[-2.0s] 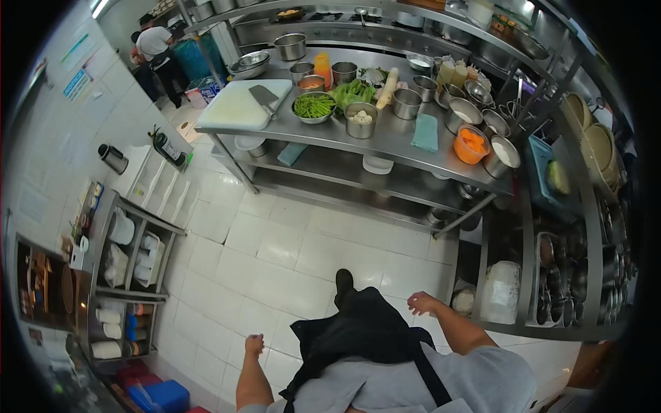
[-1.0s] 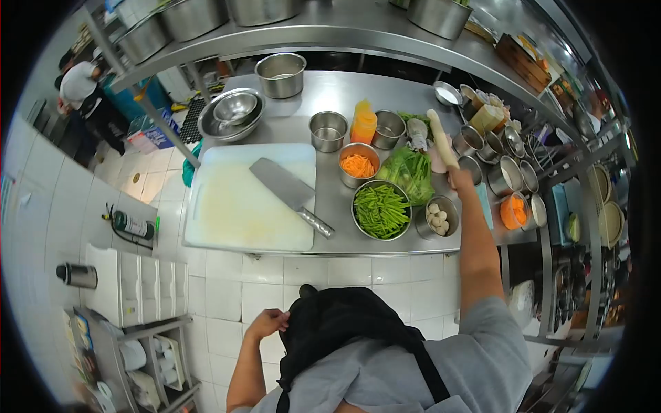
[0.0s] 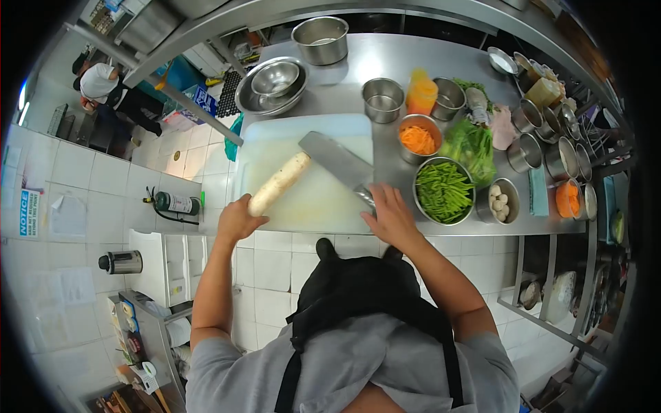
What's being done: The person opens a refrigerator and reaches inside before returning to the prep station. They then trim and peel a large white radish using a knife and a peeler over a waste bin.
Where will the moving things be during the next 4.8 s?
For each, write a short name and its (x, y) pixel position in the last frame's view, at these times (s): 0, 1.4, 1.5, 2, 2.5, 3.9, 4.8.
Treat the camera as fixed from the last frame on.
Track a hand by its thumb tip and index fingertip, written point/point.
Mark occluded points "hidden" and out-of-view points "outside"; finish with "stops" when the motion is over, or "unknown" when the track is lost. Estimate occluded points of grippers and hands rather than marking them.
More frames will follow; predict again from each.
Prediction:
long white radish: (273, 189) (263, 201) (262, 201) (274, 211) (267, 216) (193, 244) (280, 196)
steel cleaver: (343, 165) (317, 182) (313, 177) (316, 182) (322, 159) (351, 146) (351, 146)
small round radish end: hidden hidden hidden hidden (303, 174) (160, 237) hidden
left hand: (267, 219)/(251, 205) (260, 226)/(245, 213) (260, 226)/(244, 213) (270, 238)/(253, 223) (264, 243)/(248, 230) (197, 251)/(193, 241) (258, 215)/(263, 191)
right hand: (367, 213)/(372, 188) (313, 197)/(322, 195) (310, 191)/(319, 190) (313, 198)/(325, 203) (323, 181)/(331, 186) (165, 235)/(167, 232) (388, 301)/(387, 301)

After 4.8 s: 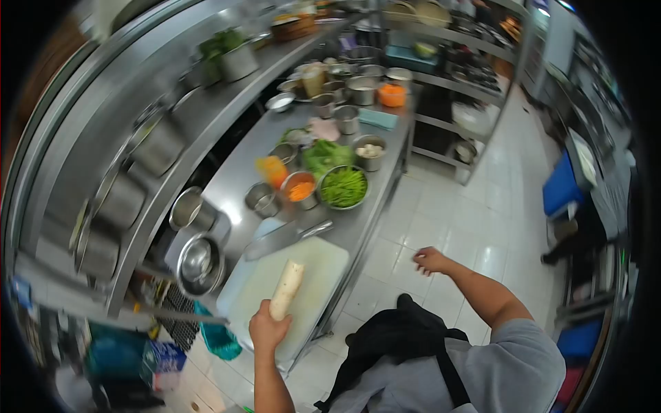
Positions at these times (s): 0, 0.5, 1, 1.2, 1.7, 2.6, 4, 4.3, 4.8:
long white radish: (284, 295) (302, 293) hidden hidden hidden hidden hidden hidden hidden
left hand: (289, 321)/(272, 306) (335, 279)/(314, 248) (386, 278)/(378, 281) (413, 234)/(403, 239) (525, 132)/(521, 131) (516, 93)/(513, 94) (460, 6)/(451, 3) (453, 5)/(448, 3) (452, 7)/(449, 4)
right hand: (413, 259)/(414, 262) (506, 324)/(504, 327) (521, 249)/(519, 251) (535, 257)/(534, 261) (548, 240)/(547, 242) (557, 152)/(556, 154) (529, 91)/(529, 93) (510, 59)/(510, 60) (501, 58)/(502, 59)

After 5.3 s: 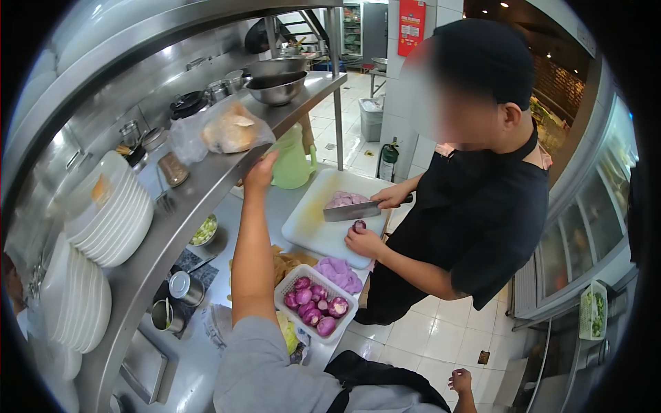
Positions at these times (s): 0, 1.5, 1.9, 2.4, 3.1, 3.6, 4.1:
left hand: (279, 155)/(272, 144) (189, 210)/(173, 212) outside outside unknown
right hand: (454, 374)/(453, 374) (449, 386)/(448, 386) (420, 363)/(420, 363) outside outside unknown

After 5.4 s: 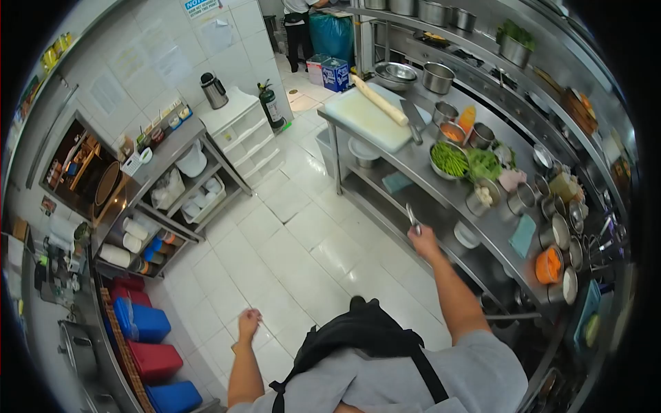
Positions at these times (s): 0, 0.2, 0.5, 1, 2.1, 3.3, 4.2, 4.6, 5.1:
long white radish: (379, 101) (379, 101) (379, 101) (368, 103) (309, 88) (309, 92) (304, 87) (309, 93) (304, 89)
metal vegetable peeler: (414, 221) (391, 140) (386, 104) (377, 100) (311, 74) (328, 91) (325, 92) (316, 90) (330, 105)
left hand: (256, 313)/(258, 313) (278, 334)/(276, 336) (245, 296)/(242, 299) (292, 99)/(293, 90) (294, 74)/(299, 76) (301, 75)/(308, 80) (299, 69)/(306, 76) (303, 77)/(311, 83) (298, 70)/(307, 78)
right hand: (410, 233)/(415, 236) (391, 151)/(396, 146) (389, 109)/(394, 106) (381, 103)/(383, 97) (307, 75)/(313, 76) (331, 90)/(327, 92) (323, 90)/(324, 95) (318, 89)/(316, 94) (330, 102)/(328, 108)

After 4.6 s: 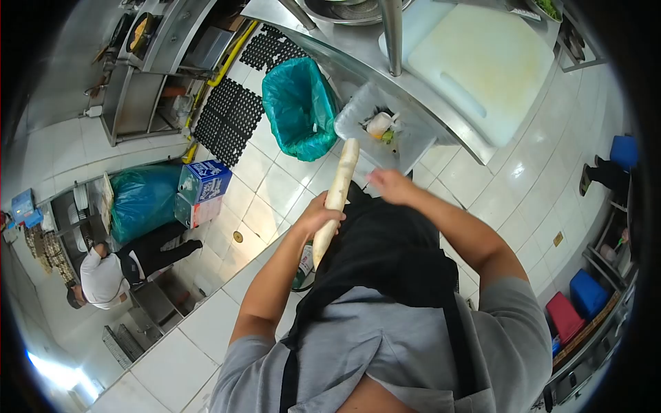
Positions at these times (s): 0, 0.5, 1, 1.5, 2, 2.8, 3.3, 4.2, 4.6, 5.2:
metal vegetable peeler: (369, 181) (384, 149) (350, 192) (365, 174) (374, 147) (387, 138) (355, 170) (385, 144) (339, 199) (332, 208)
left hand: (342, 219)/(342, 197) (335, 237)/(346, 209) (343, 211)/(346, 189) (333, 211)/(338, 194) (339, 216)/(339, 190) (323, 231)/(336, 205) (336, 215)/(341, 195) (324, 232)/(334, 214) (333, 221)/(335, 203) (327, 217)/(333, 207)
right hand: (369, 177)/(375, 180) (383, 149)/(389, 154) (356, 194)/(364, 192) (363, 168)/(368, 171) (376, 149)/(382, 152) (384, 138)/(389, 143) (360, 173)/(365, 173) (379, 146)/(384, 149) (344, 203)/(351, 200) (342, 208)/(348, 207)

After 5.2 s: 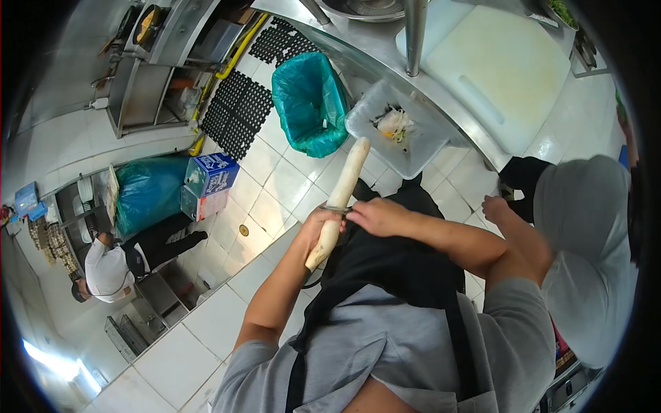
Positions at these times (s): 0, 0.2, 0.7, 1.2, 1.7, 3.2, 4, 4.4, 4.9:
long white radish: (337, 204) (341, 207) (341, 206) (335, 214) (337, 217) (344, 220) (349, 212) (349, 207) (324, 196)
metal vegetable peeler: (343, 210) (363, 177) (349, 210) (375, 166) (393, 147) (391, 154) hidden hidden (385, 157)
left hand: (337, 218)/(344, 208) (342, 227)/(350, 207) (344, 217)/(348, 207) (327, 223)/(346, 215) (324, 231)/(346, 216) (325, 235)/(350, 218) (318, 240)/(353, 229) (318, 229)/(363, 214) (323, 212)/(328, 205)
right hand: (354, 210)/(359, 209) (368, 180)/(374, 180) (359, 212)/(365, 210) (375, 170)/(380, 175) (390, 148)/(395, 153) (388, 158)/(394, 162) (392, 153)/(393, 156) (387, 130)/(381, 148) (379, 152)/(376, 158)

